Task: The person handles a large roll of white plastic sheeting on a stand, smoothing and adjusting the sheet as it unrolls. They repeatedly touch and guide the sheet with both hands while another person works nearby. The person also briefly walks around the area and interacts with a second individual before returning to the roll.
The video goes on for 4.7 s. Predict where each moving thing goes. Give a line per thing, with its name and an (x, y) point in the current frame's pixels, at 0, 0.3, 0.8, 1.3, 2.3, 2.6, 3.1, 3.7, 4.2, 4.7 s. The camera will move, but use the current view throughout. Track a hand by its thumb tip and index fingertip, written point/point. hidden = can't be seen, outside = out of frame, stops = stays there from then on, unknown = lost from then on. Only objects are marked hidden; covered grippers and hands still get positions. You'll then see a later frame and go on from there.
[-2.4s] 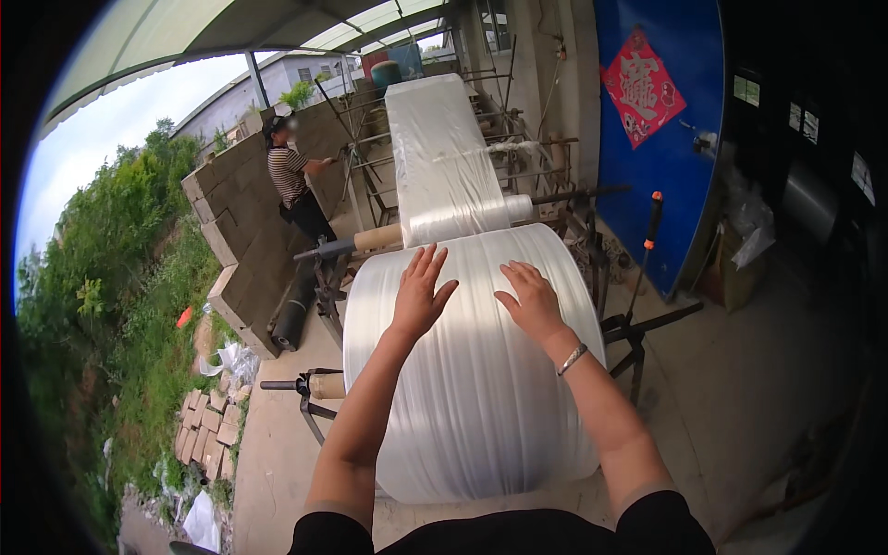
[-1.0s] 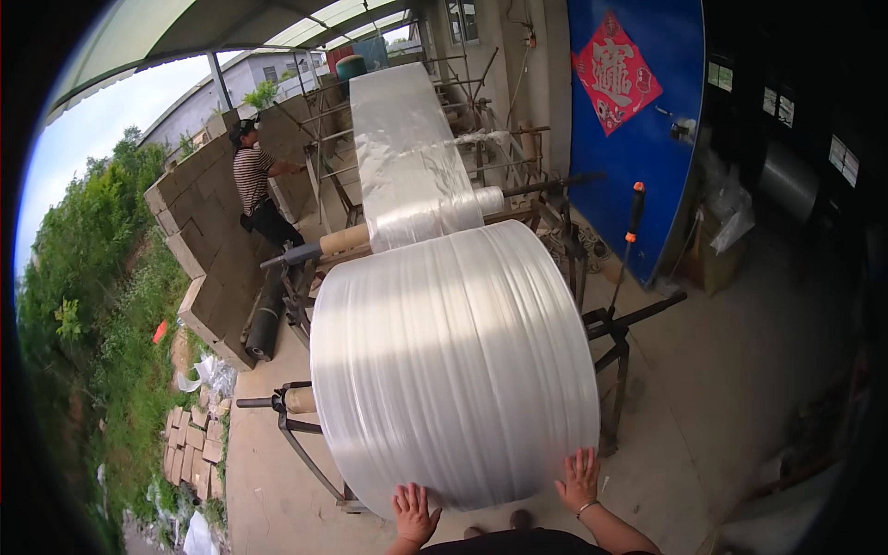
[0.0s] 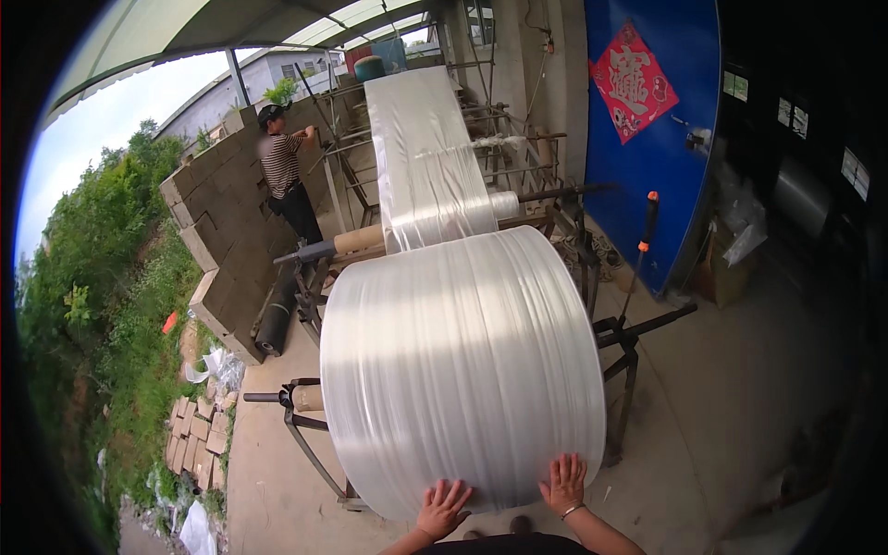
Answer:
large roll of white plastic sheeting: (462, 372) (460, 371) (467, 374) (465, 371) (468, 374) (462, 377) (445, 382) (461, 374) (475, 366) (468, 374)
left hand: (467, 510)/(464, 487) (411, 545)/(411, 539) (438, 292)/(424, 261) (433, 549)/(438, 539) (408, 535)/(384, 517) (343, 487)/(324, 474) (322, 319)/(300, 304) (358, 522)/(350, 522) (322, 323)/(303, 312) (338, 491)/(335, 488)
right hand: (543, 487)/(551, 462) (580, 530)/(584, 523) (485, 301)/(500, 267) (576, 533)/(583, 524) (588, 495)/(602, 482) (633, 417)/(647, 405) (599, 160)/(599, 153) (611, 487)/(618, 478) (559, 293)/(584, 286) (607, 474)/(615, 469)

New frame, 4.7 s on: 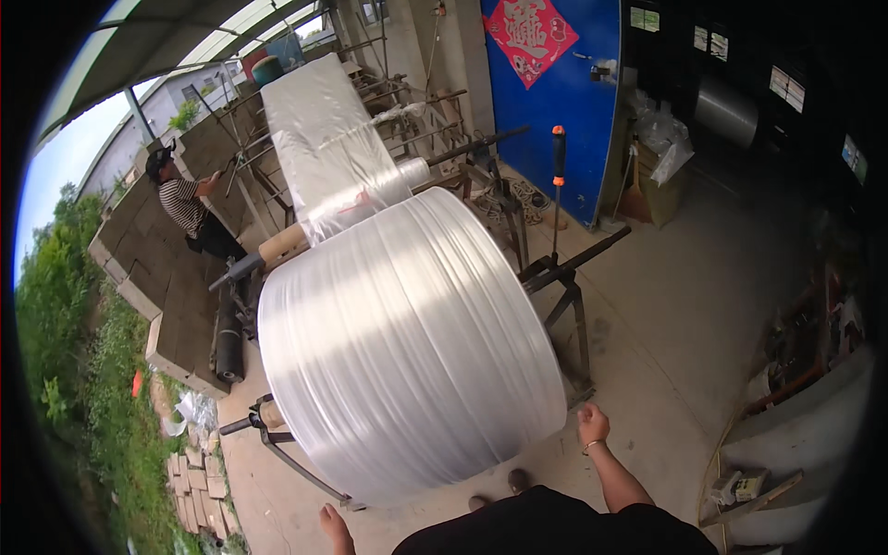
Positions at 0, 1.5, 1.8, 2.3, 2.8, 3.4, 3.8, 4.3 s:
left hand: (330, 496)/(327, 495) (393, 395)/(378, 367) outside (335, 302)/(313, 273) (405, 529)/(398, 517) (376, 333)/(353, 306) (432, 517)/(430, 501) (292, 302)/(269, 283)
right hand: (579, 410)/(587, 404) (428, 362)/(421, 328) (625, 475)/(638, 467) (404, 259)/(407, 225) (568, 465)/(570, 448) (428, 285)/(439, 252) (565, 475)/(568, 463) (441, 251)/(454, 213)

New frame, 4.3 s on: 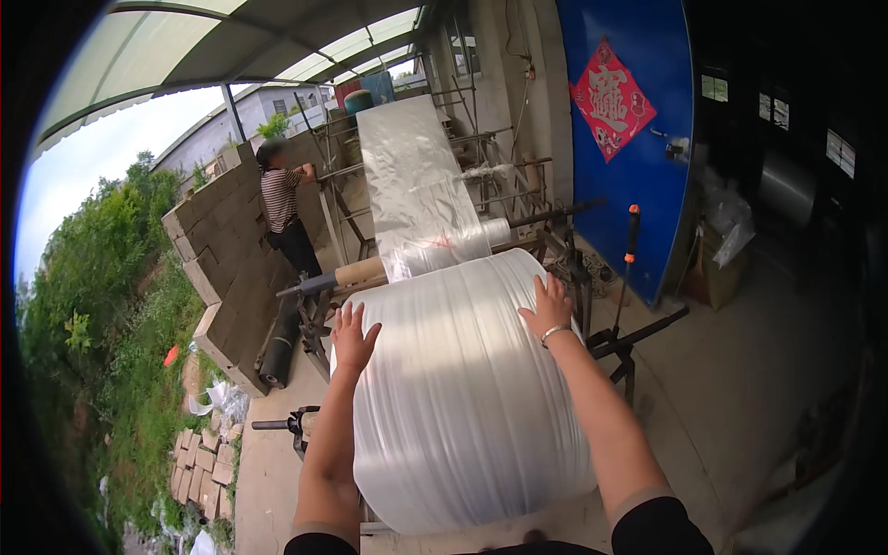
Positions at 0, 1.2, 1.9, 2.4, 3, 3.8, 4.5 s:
large roll of white plastic sheeting: (463, 391) (467, 387) (467, 391) (475, 387) (486, 378) (496, 380) (487, 385)
left hand: (377, 326)/(358, 304) (448, 461)/(436, 433) (441, 396)/(431, 368) (395, 523)/(375, 511) (417, 339)/(411, 313) (321, 452)/(313, 439) (397, 521)/(381, 505)
right hand: (523, 310)/(540, 278) (541, 443)/(549, 410) (512, 365)/(519, 349) (593, 479)/(603, 476) (461, 319)/(464, 289) (591, 415)/(594, 405) (593, 489)/(603, 484)

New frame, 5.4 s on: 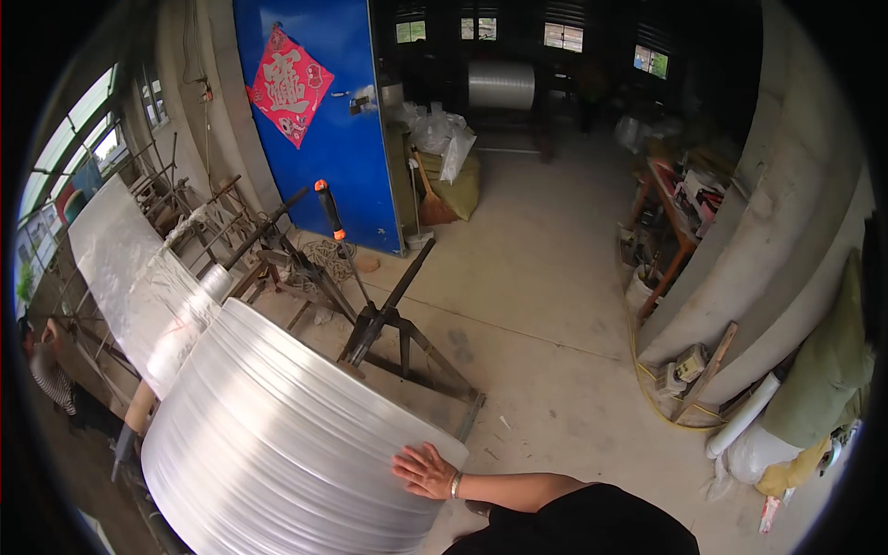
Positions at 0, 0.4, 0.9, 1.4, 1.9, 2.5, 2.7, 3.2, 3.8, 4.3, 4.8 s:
large roll of white plastic sheeting: (294, 444) (292, 444) (290, 441) (291, 445) (292, 447) (294, 448) (292, 453) (295, 440) (291, 451) (295, 445) (280, 463)
left hand: outside outside (209, 545)/(190, 546) outside (206, 476)/(184, 464) outside (210, 553)/(188, 546) outside (193, 460)/(179, 439) outside outside
right hand: (409, 489)/(392, 468) (440, 419)/(440, 407) (318, 387)/(333, 361) (449, 428)/(448, 415) (268, 426)/(254, 391) (464, 437)/(463, 425) (330, 392)/(328, 369) (452, 447)/(456, 439) (243, 399)/(227, 367) (476, 495)/(463, 481) (320, 387)/(316, 369)

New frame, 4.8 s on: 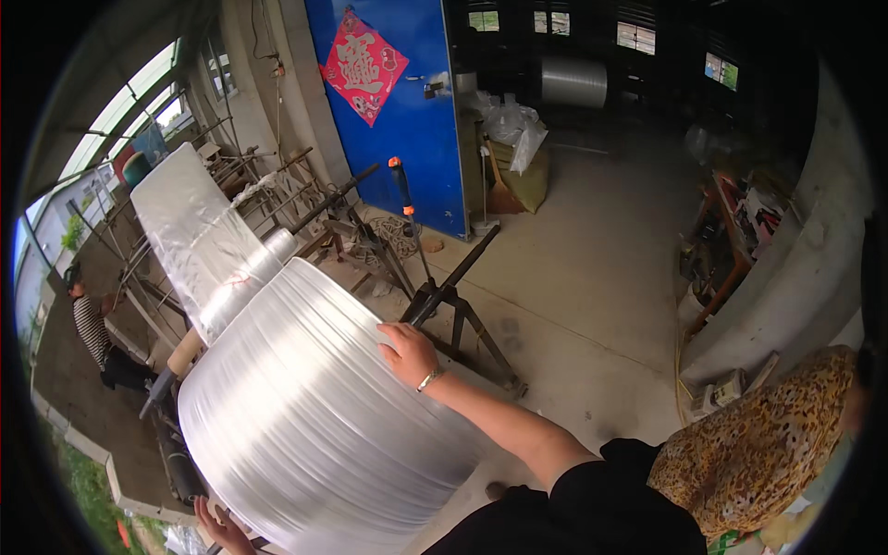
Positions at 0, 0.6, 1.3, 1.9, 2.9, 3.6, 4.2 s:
large roll of white plastic sheeting: (327, 411) (331, 417) (313, 435) (329, 425) (331, 418) (308, 438) (308, 447)
left hand: (210, 509)/(195, 499) outside (263, 409)/(235, 395) outside outside (361, 485)/(328, 472) (291, 499)/(277, 492)
right hand: (383, 346)/(383, 328) (517, 428)/(519, 422) (330, 321)/(320, 294) (513, 399)/(517, 392) (539, 389)/(544, 381) (410, 420)/(400, 390) (422, 345)/(421, 338)

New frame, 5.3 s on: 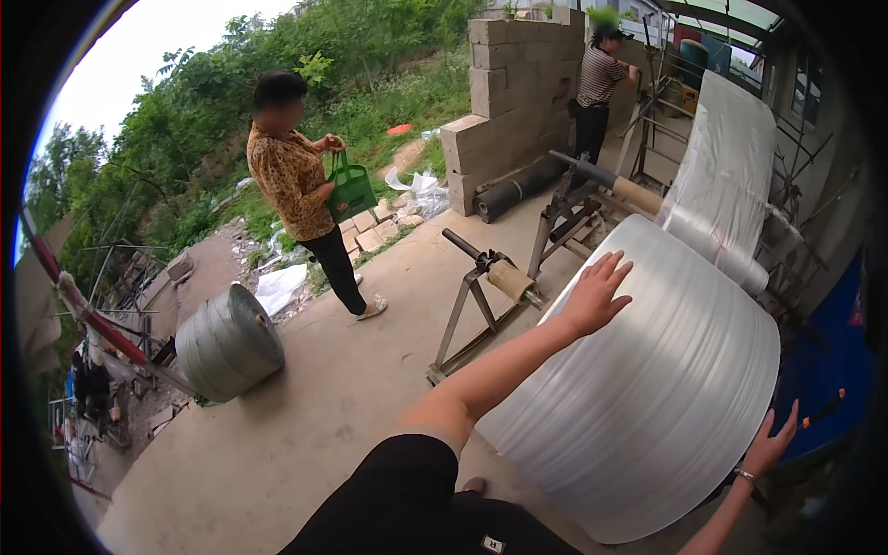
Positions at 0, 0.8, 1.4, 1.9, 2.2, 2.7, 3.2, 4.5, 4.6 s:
left hand: (622, 303)/(623, 269) (452, 435)/(453, 421) (557, 352)/(546, 321) (470, 389)/(461, 363) (637, 291)/(639, 255) (462, 474)/(472, 458) (552, 321)/(547, 293) (658, 328)/(671, 301) (649, 338)/(657, 309)
right hand: (774, 418)/(794, 408) (636, 551)/(646, 554) (686, 509)/(691, 510) (678, 545)/(689, 548) (760, 415)/(779, 401) outside (744, 478)/(759, 472) (737, 378)/(761, 355) (715, 405)/(741, 385)

